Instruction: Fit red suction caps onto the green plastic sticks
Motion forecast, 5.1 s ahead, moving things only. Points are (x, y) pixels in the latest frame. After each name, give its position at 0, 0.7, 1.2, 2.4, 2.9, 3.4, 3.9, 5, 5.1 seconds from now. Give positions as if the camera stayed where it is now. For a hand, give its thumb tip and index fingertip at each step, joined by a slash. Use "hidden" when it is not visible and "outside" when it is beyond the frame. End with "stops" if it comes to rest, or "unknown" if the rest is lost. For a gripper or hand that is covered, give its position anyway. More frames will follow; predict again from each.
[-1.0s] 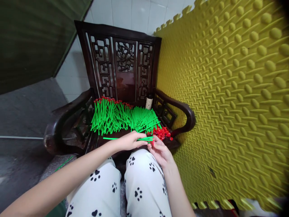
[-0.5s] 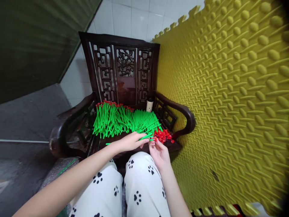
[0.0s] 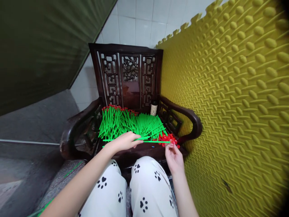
green plastic stick: (149, 142) (123, 112) hidden hidden hidden hidden hidden hidden hidden
green plastic stick: hidden hidden hidden (141, 145) (139, 147) (136, 150) (133, 150) (159, 147) (167, 146)
small handful of green plastic sticks: (126, 140) (101, 135) (95, 135) (139, 144) (138, 146) (135, 148) (133, 148) (129, 146) (125, 145)
red suction cap: (172, 143) (137, 99) hidden hidden hidden hidden hidden hidden hidden
red suction cap: hidden hidden hidden (161, 140) (162, 147) (161, 148) (159, 151) (185, 148) (194, 150)
left hand: (143, 142)/(137, 148) (118, 120)/(117, 125) (112, 120)/(109, 119) (154, 142)/(149, 149) (154, 145)/(149, 153) (154, 149)/(150, 155) (151, 151)/(148, 157) (147, 148)/(144, 154) (143, 144)/(139, 151)
right hand: (172, 146)/(176, 143) (172, 149)/(171, 147) (170, 148)/(169, 148) (164, 142)/(164, 139) (161, 147)/(163, 144) (161, 150)/(163, 146) (159, 151)/(162, 148) (183, 150)/(184, 144) (192, 152)/(193, 146)

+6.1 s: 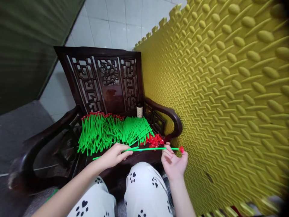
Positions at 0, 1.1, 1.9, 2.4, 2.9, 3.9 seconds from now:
small handful of green plastic sticks: (116, 153) (79, 144) (81, 154) outside outside outside
red suction cap: hidden hidden (154, 142) (155, 143) (151, 140) (121, 209)
left hand: (133, 151)/(127, 160) (99, 128)/(94, 130) (97, 141)/(98, 147) outside outside outside
right hand: (179, 149)/(172, 144) (160, 148)/(156, 149) (154, 145)/(154, 144) (155, 145)/(156, 147) (151, 140)/(151, 138) (121, 209)/(116, 205)

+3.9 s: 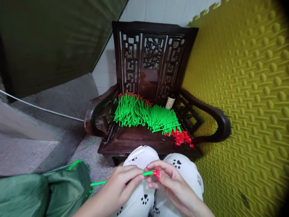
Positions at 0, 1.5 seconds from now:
small handful of green plastic sticks: (123, 179) (129, 170)
red suction cap: (157, 174) (175, 170)
left hand: (143, 178)/(148, 183) (159, 171)/(159, 177)
right hand: (157, 174)/(151, 169) (175, 169)/(175, 170)

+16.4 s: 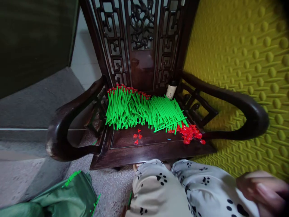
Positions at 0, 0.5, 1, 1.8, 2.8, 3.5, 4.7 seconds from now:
bunch of green plastic sticks: hidden hidden hidden (158, 109) (122, 118) (129, 134) (134, 138)
red suction cap: hidden hidden hidden hidden hidden (140, 132) (152, 124)

